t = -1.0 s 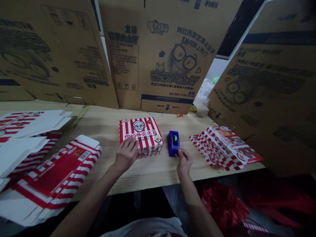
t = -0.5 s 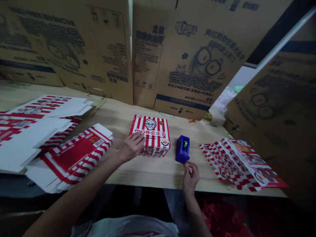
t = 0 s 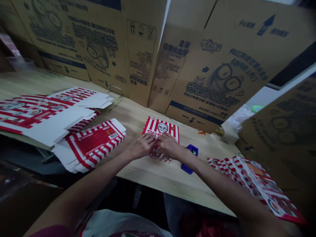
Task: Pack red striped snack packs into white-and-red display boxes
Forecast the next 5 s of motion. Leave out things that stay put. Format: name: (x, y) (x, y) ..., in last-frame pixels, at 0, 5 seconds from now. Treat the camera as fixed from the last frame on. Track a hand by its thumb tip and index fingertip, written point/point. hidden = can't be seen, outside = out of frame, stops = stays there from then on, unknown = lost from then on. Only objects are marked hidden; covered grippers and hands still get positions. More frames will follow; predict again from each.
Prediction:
left hand: (153, 145)/(157, 141) (106, 139)/(104, 124)
right hand: (158, 146)/(160, 146) (134, 179)/(132, 174)

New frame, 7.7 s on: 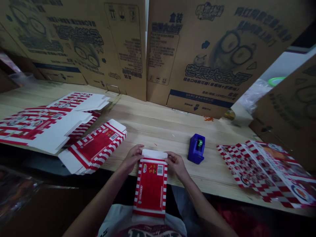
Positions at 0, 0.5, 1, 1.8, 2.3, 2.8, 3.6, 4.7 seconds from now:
blue tape dispenser: (197, 149) (197, 149) (197, 149) (192, 142) (188, 140) stops
red-and-white striped carton: (152, 184) (152, 190) (152, 191) (166, 191) (169, 195) (163, 198) (155, 198) (131, 169)
left hand: (146, 156)/(146, 151) (145, 163)/(146, 163) (144, 161)/(143, 165) (146, 164)/(148, 163) (148, 165)/(148, 165) (148, 165)/(148, 165) (156, 155)/(157, 157) (121, 150)/(121, 152)
right hand: (164, 159)/(163, 153) (163, 165)/(163, 165) (164, 163)/(164, 165) (188, 148)/(197, 144) (193, 143)/(193, 145) unknown

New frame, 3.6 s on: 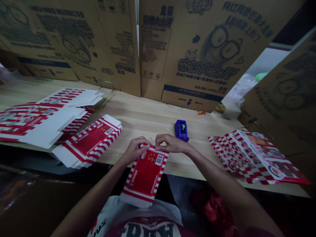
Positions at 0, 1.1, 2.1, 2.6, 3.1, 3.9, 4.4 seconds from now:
red-and-white striped carton: (146, 174) (136, 150) (137, 146) stops
red-and-white striped carton: (90, 140) (90, 140) (94, 139) (123, 133) (147, 162) (151, 174) (149, 177)
left hand: (151, 146)/(151, 148) (116, 143)/(116, 145) (105, 145)/(97, 125) (129, 147)/(115, 119) (142, 150)/(142, 149) (142, 153)/(143, 143) (142, 153)/(141, 148)
right hand: (156, 149)/(159, 151) (160, 129)/(160, 131) (154, 141)/(156, 145) (130, 144)/(131, 133) (159, 154)/(158, 149) (164, 158)/(167, 146) (163, 155)/(162, 147)

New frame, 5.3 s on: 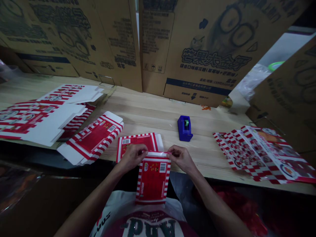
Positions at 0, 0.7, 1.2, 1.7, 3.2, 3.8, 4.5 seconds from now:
red-and-white striped carton: (154, 178) (155, 179) (154, 177) (155, 176) (138, 143) stops
red-and-white striped carton: (93, 138) (93, 138) (93, 138) (93, 138) (93, 138) (95, 133) (145, 156)
left hand: (147, 152)/(148, 155) (151, 158)/(153, 153) (152, 156)/(152, 153) (154, 151)/(154, 150) (120, 154)/(114, 148) (105, 140)/(94, 121) unknown
right hand: (166, 155)/(168, 154) (191, 135)/(190, 134) (190, 133)/(189, 134) (189, 137)/(187, 142) (162, 129)/(162, 131) (157, 148)/(157, 149) (157, 152)/(154, 148)

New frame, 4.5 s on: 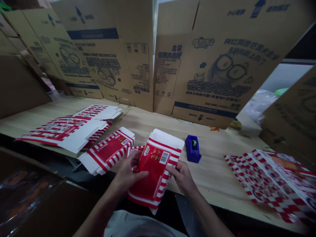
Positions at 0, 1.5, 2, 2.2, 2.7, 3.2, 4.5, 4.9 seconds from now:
red-and-white striped carton: (155, 169) (160, 196) (161, 202) (161, 203) (162, 202) (162, 202) (163, 202) (157, 193)
right hand: (165, 167)/(162, 163) (175, 175)/(173, 169) (176, 181)/(173, 180) (174, 180)/(174, 175) (177, 179)/(175, 181) (198, 156)/(198, 154) (198, 160)/(196, 164) (180, 162)/(183, 166)

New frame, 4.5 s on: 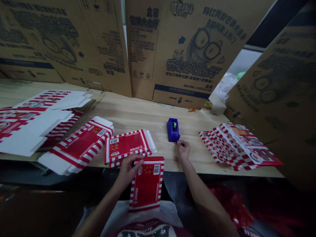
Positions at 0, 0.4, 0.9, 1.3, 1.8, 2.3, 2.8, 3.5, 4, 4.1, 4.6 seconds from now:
red-and-white striped carton: (147, 184) (139, 179) (142, 184) (135, 153) (127, 148) stops
red-and-white striped carton: (79, 145) (79, 145) (79, 145) (79, 145) (82, 144) (84, 145) (90, 132) (148, 169) (143, 181) (144, 182) (148, 190)
left hand: (143, 161)/(144, 159) (147, 147)/(149, 147) (152, 157)/(154, 159) (106, 141)/(106, 142) (101, 149)/(87, 131) (96, 151)/(86, 130) (99, 148)/(78, 117) (140, 166)/(140, 165) (133, 164)/(128, 148) (134, 165)/(130, 150) (138, 169)/(142, 165)
right hand: (178, 140)/(176, 144) (161, 145)/(164, 148) (156, 168)/(156, 162) (165, 123)/(164, 126) (164, 138)/(164, 139) (163, 145)/(164, 147) (146, 148)/(146, 141) (157, 162)/(156, 159) (154, 173)/(155, 160) (157, 168)/(161, 154) (163, 167)/(159, 167)

